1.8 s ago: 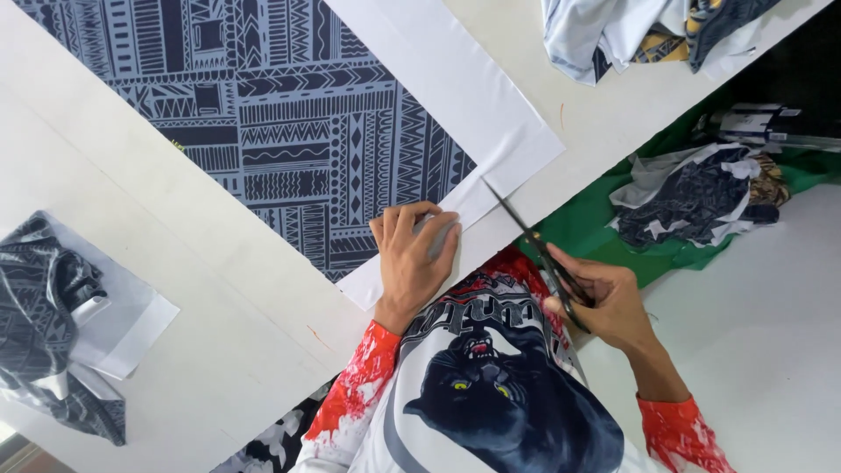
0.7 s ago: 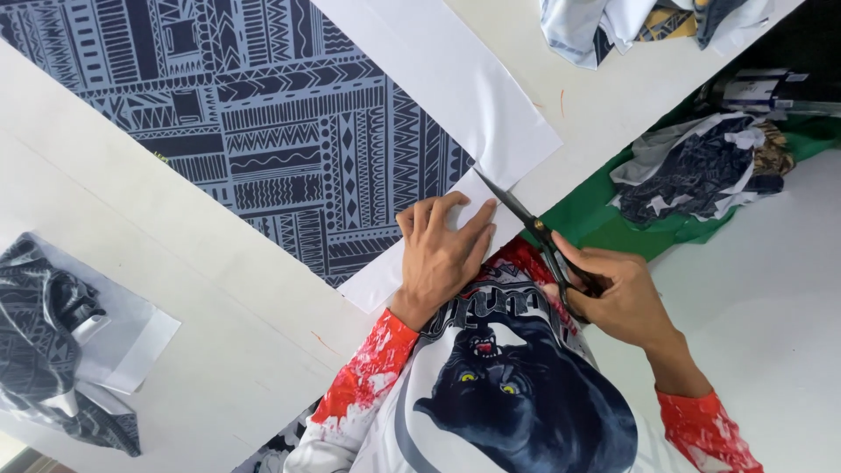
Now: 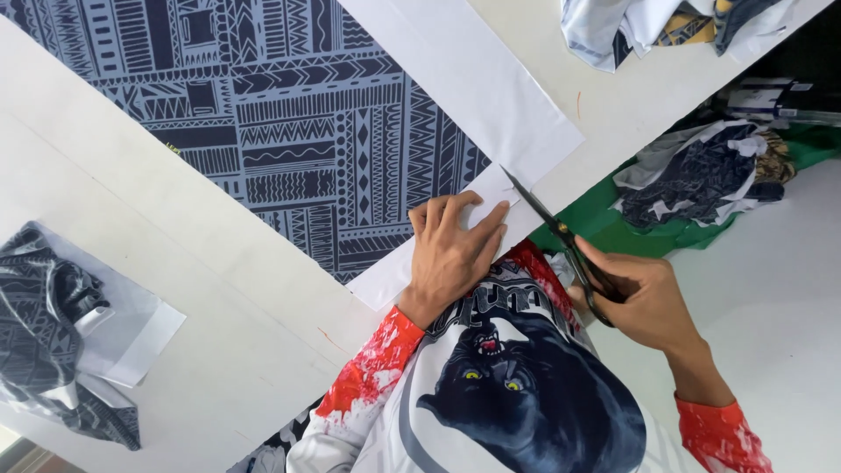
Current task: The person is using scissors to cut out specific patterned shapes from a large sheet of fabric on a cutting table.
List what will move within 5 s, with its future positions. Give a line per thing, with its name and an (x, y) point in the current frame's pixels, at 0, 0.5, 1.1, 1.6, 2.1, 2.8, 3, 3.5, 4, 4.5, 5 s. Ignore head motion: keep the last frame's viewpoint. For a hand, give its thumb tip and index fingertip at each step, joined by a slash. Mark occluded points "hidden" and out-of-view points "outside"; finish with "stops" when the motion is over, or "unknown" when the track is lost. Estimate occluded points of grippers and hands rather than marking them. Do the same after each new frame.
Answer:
black tailor scissors: (564, 230) (553, 226) (551, 224) (542, 213) (528, 196) (530, 196) (539, 210) (516, 183) (509, 176) (503, 165) (482, 142)
left hand: (502, 224)/(505, 206) (506, 231)/(504, 204) (505, 230)/(507, 208) (504, 231)/(509, 211) (502, 231)/(507, 211) (500, 233)/(504, 210) (521, 242)/(513, 202) (525, 244)/(521, 200) (520, 239)/(520, 200) (517, 239)/(520, 201) (504, 231)/(515, 206)
right hand: (572, 292)/(578, 234) (562, 292)/(567, 227) (555, 288)/(566, 227) (550, 272)/(552, 223) (537, 253)/(540, 205) (538, 265)/(543, 203) (565, 272)/(558, 218) (543, 244)/(533, 195) (541, 232)/(529, 190) (536, 223)/(523, 179) (516, 194)/(503, 157)

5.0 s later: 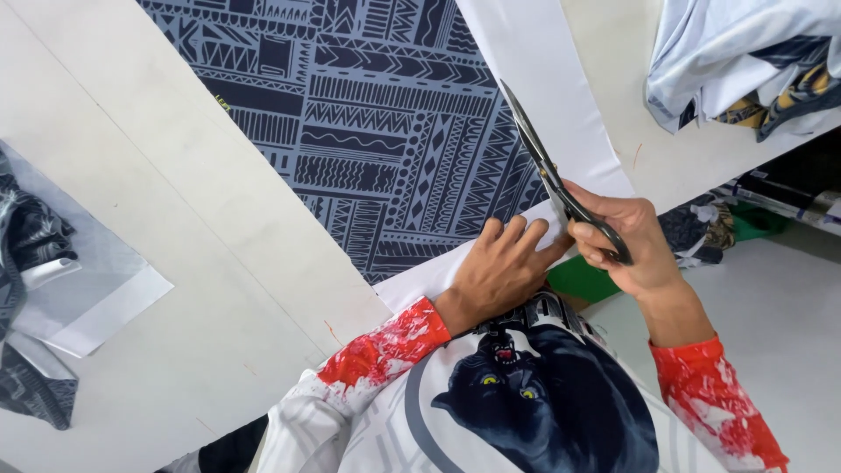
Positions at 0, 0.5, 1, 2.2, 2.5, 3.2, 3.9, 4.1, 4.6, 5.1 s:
black tailor scissors: (548, 171) (530, 140) (516, 112) (474, 38) (460, 8) outside outside outside outside outside
right hand: (572, 230)/(564, 190) (556, 198)/(546, 161) (541, 172)/(531, 135) (500, 99)/(492, 60) (487, 68)/(480, 34) (487, 8)/(471, 6) outside outside outside outside

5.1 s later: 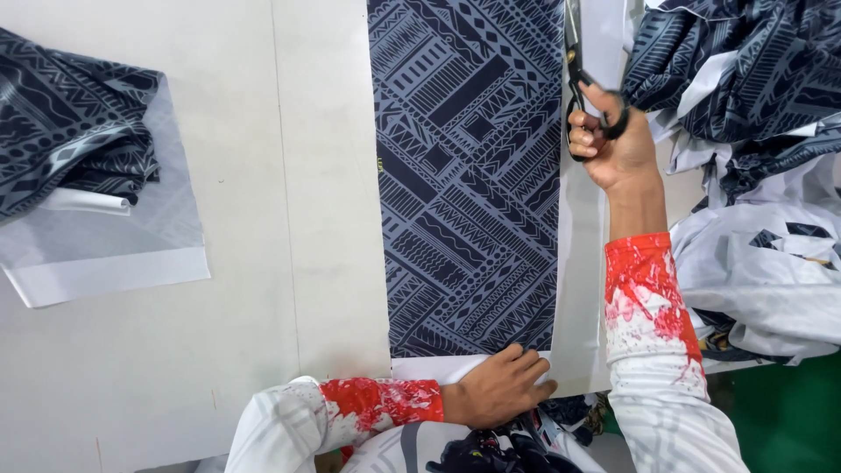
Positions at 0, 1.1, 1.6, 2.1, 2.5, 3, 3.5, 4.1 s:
black tailor scissors: (574, 56) outside outside outside (582, 97) (574, 306) (523, 407) (504, 358)
navy patterned fabric panel: (469, 166) (469, 166) (469, 166) (477, 166) (374, 225) (333, 295) (340, 275) (340, 275)
long white fabric strip: (603, 59) (603, 59) (603, 59) (603, 59) (562, 231) (566, 318) hidden hidden
left hand: (533, 391)/(552, 382) (537, 391)/(548, 387) (538, 391)/(546, 386) (545, 410)/(560, 369) (323, 394)/(300, 387) (323, 306)/(305, 294) (380, 302)/(331, 255) (389, 306)/(333, 249)
right hand: (587, 90)/(590, 95) (609, 6)/(591, 11) outside (591, 3)/(600, 21) (572, 135)/(577, 102) (562, 346)/(577, 315) (535, 466)/(536, 421) (509, 413)/(516, 359)

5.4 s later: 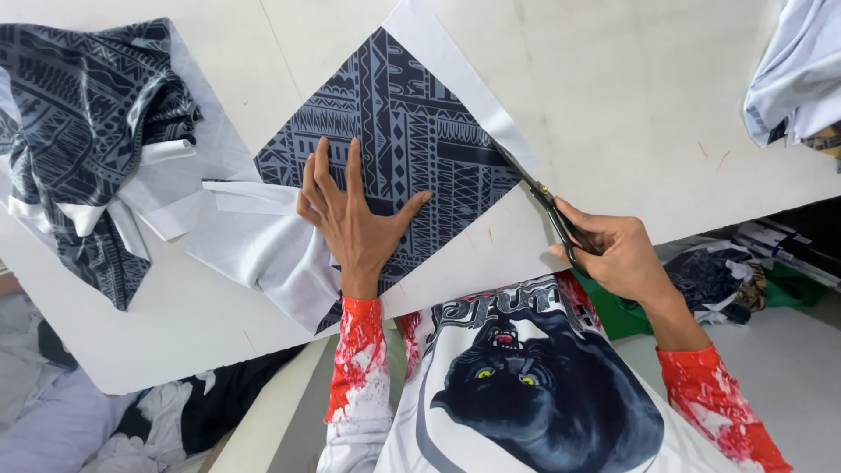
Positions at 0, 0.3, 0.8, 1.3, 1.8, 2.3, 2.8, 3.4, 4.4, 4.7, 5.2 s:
black tailor scissors: (540, 192) (537, 188) (526, 174) (513, 159) (497, 136) (476, 120) (457, 100) (450, 91) (433, 68) (467, 49) (539, 107)
navy patterned fabric panel: (381, 177) (381, 177) (381, 177) (381, 177) (381, 177) (381, 177) (381, 177) (381, 177) (381, 177) (375, 186) (364, 206)
short white fabric strip: (463, 81) (463, 81) (463, 81) (463, 81) (463, 81) (463, 81) (463, 81) (463, 81) (463, 81) (460, 57) (495, 83)
left hand: (429, 193)/(356, 140) (428, 194)/(356, 141) (427, 195)/(354, 140) (428, 195)/(355, 139) (425, 195)/(352, 139) (425, 197)/(352, 141) (426, 198)/(350, 142) (426, 198)/(350, 142) (425, 197)/(349, 141) (417, 216)/(357, 159) (234, 266)/(232, 267)
right hand: (554, 252)/(553, 201) (549, 250)/(551, 197) (540, 235)/(542, 183) (527, 219)/(528, 168) (516, 197)/(515, 146) (496, 182)/(494, 131) (478, 164)/(474, 112) (474, 151)/(470, 99) (458, 124)/(450, 73) (475, 107)/(483, 58) (518, 162)/(552, 115)

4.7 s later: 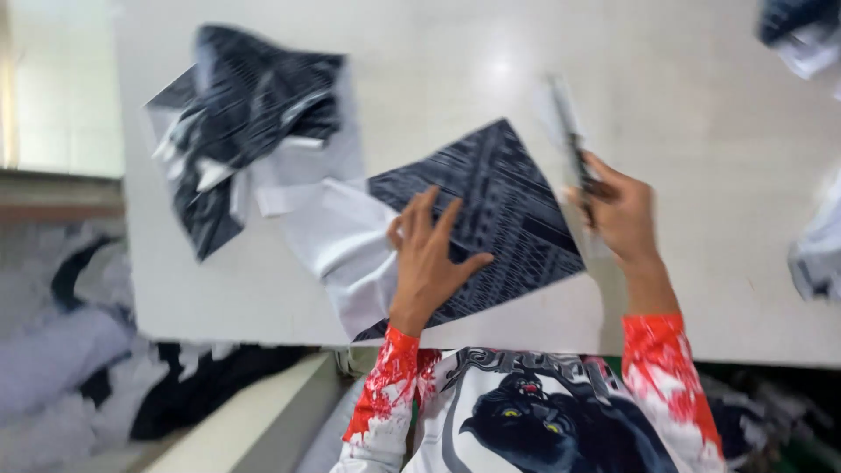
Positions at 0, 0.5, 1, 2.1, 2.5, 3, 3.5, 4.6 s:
black tailor scissors: (574, 147) (621, 208) (507, 307) (735, 363) (778, 373) outside outside outside
navy patterned fabric panel: (453, 230) (436, 245) (320, 247) (455, 193) (652, 199) outside (588, 95) hidden
crumpled navy and white fabric piece: (250, 131) (250, 131) (276, 98) (436, 43) (625, 254) outside (707, 182) hidden
short white fabric strip: (578, 151) (589, 182) (479, 313) hidden hidden hidden hidden hidden
left hand: (492, 264)/(459, 202) (317, 256)/(314, 258) (249, 137)/(174, 58) (527, 204)/(542, 173) (764, 181)/(753, 172) outside outside unknown
right hand: (567, 192)/(583, 157) (589, 247)/(631, 218) (481, 354)/(517, 324) (687, 382)/(735, 378) (731, 395)/(773, 389) outside outside outside

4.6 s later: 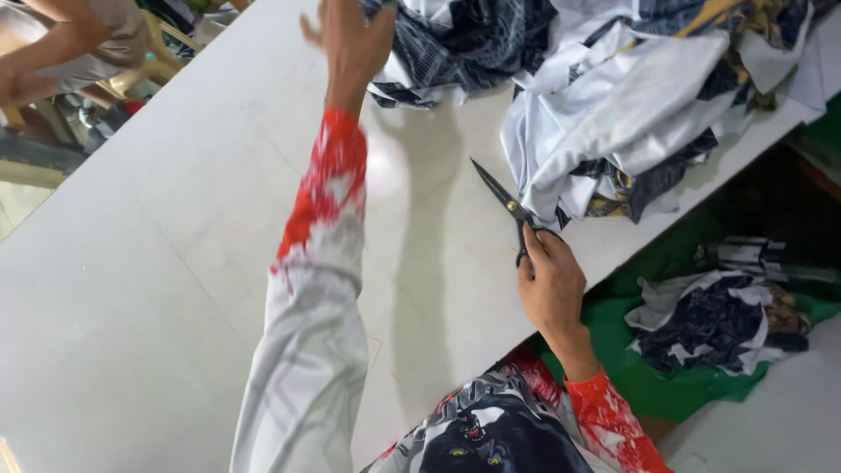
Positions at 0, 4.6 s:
black tailor scissors: (514, 208) (429, 269)
right hand: (527, 260)/(527, 231) outside

